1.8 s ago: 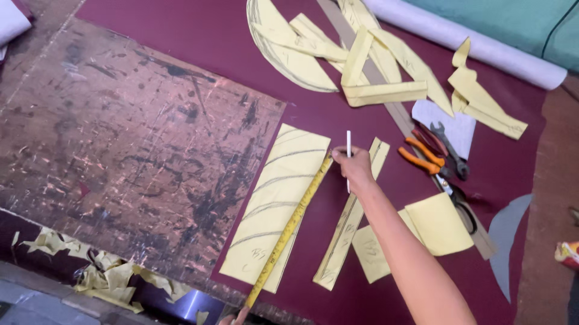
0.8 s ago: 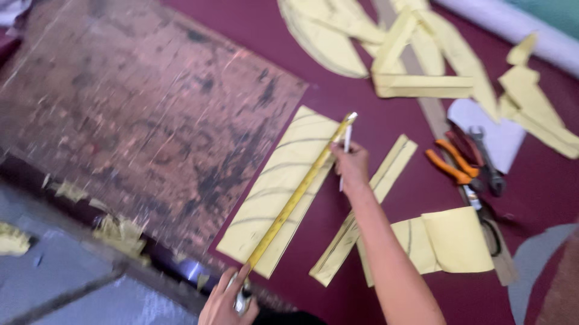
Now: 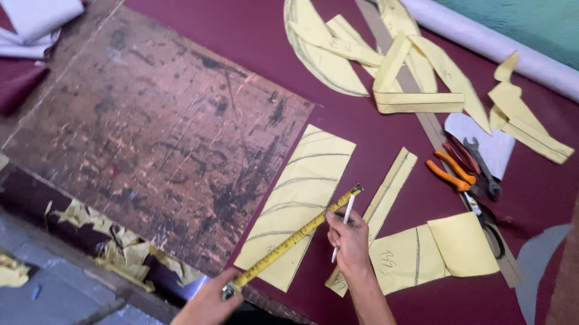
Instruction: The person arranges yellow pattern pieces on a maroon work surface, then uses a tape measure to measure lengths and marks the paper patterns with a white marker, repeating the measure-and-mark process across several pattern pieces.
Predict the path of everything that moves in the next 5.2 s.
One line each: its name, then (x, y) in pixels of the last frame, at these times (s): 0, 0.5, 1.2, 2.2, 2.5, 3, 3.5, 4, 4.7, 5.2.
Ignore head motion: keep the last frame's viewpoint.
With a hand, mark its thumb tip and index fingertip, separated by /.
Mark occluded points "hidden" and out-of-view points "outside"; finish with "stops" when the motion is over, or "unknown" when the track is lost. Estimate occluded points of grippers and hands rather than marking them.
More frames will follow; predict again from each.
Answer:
yellow tape measure: (288, 244) (285, 172) (280, 157) (281, 158) (280, 158) (281, 158) (305, 128) (306, 115) (311, 115) (317, 114)
white marker pencil: (343, 227) (338, 195) (331, 221) (332, 220) (332, 220) (332, 218) (330, 219) (437, 247) (364, 134) (368, 133)
wide yellow pattern piece with curved lines: (296, 206) (296, 206) (296, 206) (296, 206) (296, 206) (296, 206) (293, 201) (370, 212) (369, 114) (369, 114)
left hand: (242, 293)/(239, 270) (229, 164)/(232, 161) (235, 135)/(238, 134) (236, 135)/(238, 134) (236, 135)/(238, 134) (235, 136)/(237, 135) (257, 111)/(259, 112) (264, 96)/(265, 96) (289, 103)/(292, 105) (291, 104)/(290, 105)
right hand: (329, 213)/(331, 215) (325, 188)/(324, 189) (317, 215)/(332, 216) (317, 215)/(332, 216) (317, 215)/(332, 214) (320, 211)/(334, 211) (318, 217)/(321, 225) (417, 237)/(436, 239) (358, 131)/(362, 133) (360, 130)/(365, 131)

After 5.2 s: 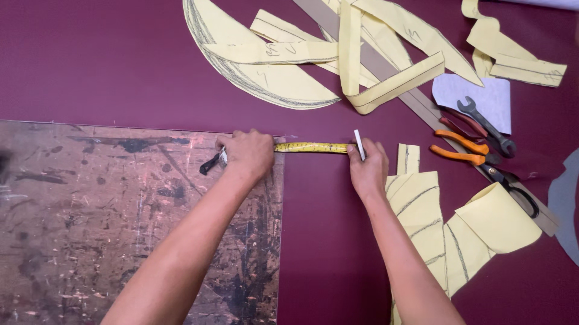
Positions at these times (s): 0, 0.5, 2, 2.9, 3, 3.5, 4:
white marker pencil: (360, 145) (359, 147) (365, 148) (367, 148) (366, 148) (411, 166) (403, 172)
right hand: (350, 147)/(356, 143) (350, 148)/(356, 143) (356, 147)/(360, 144) (356, 147)/(361, 143) (355, 147)/(361, 143) (407, 143)/(386, 146) (428, 158)/(384, 157)

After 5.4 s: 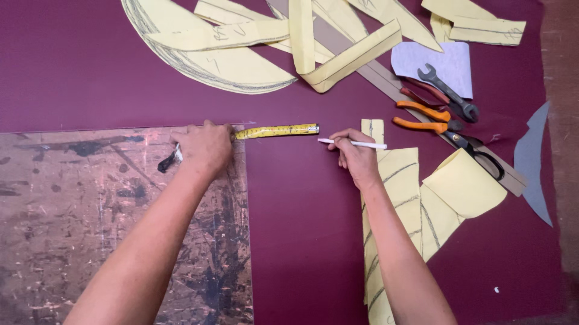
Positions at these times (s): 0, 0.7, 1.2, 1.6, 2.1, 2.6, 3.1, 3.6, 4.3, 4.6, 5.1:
yellow tape measure: (258, 133) (260, 213) outside outside outside outside stops
white marker pencil: (353, 144) (401, 251) outside outside outside outside outside outside outside stops
left hand: (222, 137)/(224, 128) (232, 218)/(233, 216) outside outside outside outside outside stops
right hand: (338, 138)/(331, 138) (407, 233)/(379, 238) outside/(330, 316) outside/(334, 318) outside/(333, 322) (371, 324)/(355, 318) outside outside stops

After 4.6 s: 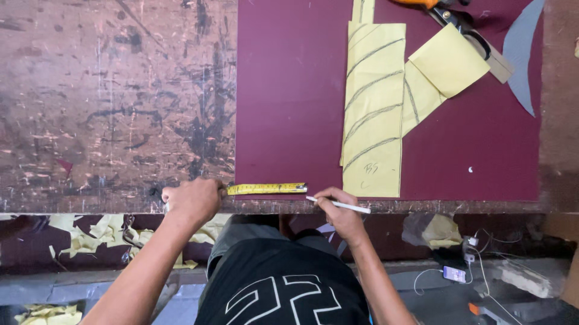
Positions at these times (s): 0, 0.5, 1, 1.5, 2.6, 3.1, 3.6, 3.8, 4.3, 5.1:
yellow tape measure: (251, 189) (248, 189) (250, 188) (252, 181) (306, 144) (307, 121) (310, 112) (287, 112) (249, 106) (249, 125)
white marker pencil: (338, 204) (338, 203) (376, 202) (332, 150) (330, 92) (331, 43) (336, 28) (324, 32) (299, 36) (294, 46)
wide yellow pattern piece with curved lines: (375, 108) (375, 108) (375, 108) (374, 110) (437, 46) stops
narrow yellow pattern strip: (363, 12) (363, 12) (363, 12) (361, 2) outside stops
left hand: (223, 193)/(222, 191) (220, 193)/(222, 191) (224, 192)/(222, 189) (229, 204)/(226, 201) (301, 206)/(297, 212) (302, 207)/(299, 210) (304, 209)/(302, 212) (281, 211)/(280, 214) (247, 202)/(244, 205) (249, 211)/(247, 218)
right hand: (320, 199)/(316, 198) (321, 199)/(315, 197) (364, 190)/(352, 189) (332, 150)/(332, 123) (312, 97)/(319, 95) (311, 47)/(316, 45) (317, 30)/(322, 27) (303, 29)/(306, 32) (293, 48)/(295, 48) (290, 52)/(292, 50)

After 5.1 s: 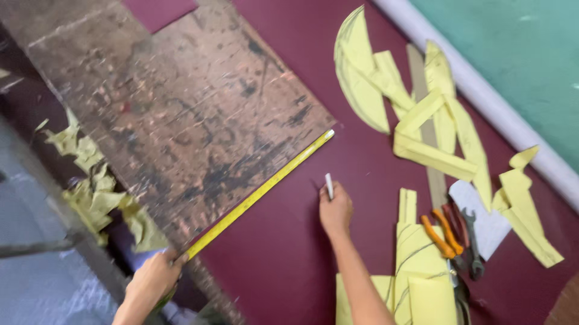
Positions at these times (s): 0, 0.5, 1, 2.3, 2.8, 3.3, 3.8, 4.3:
yellow tape measure: (253, 198) (251, 199) (261, 193) (266, 189) stops
white marker pencil: (329, 187) (326, 189) (329, 169) (321, 151) stops
left hand: (183, 258)/(176, 261) (189, 255)/(182, 255) (190, 253)/(184, 256) (186, 254)/(183, 254) (189, 252)/(183, 252) stops
right hand: (323, 188)/(326, 188) (324, 190)/(329, 186) (320, 169)/(331, 165) (309, 157)/(312, 160) stops

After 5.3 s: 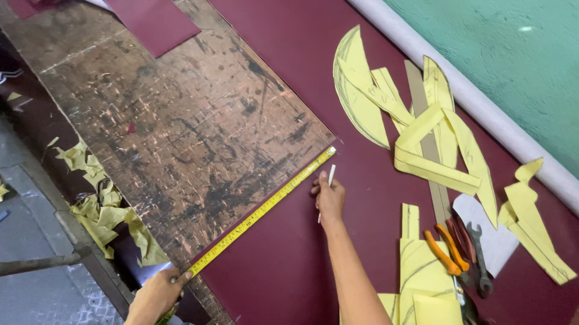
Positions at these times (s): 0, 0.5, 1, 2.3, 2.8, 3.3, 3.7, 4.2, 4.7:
yellow tape measure: (256, 216) (258, 211) (258, 210) hidden (268, 205) (268, 204) (267, 207) (253, 215) (248, 217)
white marker pencil: (327, 191) (328, 193) (328, 194) (332, 192) (332, 193) (332, 192) (331, 193) (360, 198) (364, 162)
right hand: (324, 173)/(316, 184) (325, 173)/(318, 184) (325, 174)/(317, 184) (328, 172)/(322, 183) (328, 172)/(321, 183) (327, 172)/(321, 183) (327, 172)/(321, 183) (366, 176)/(350, 181) (368, 157)/(354, 153)

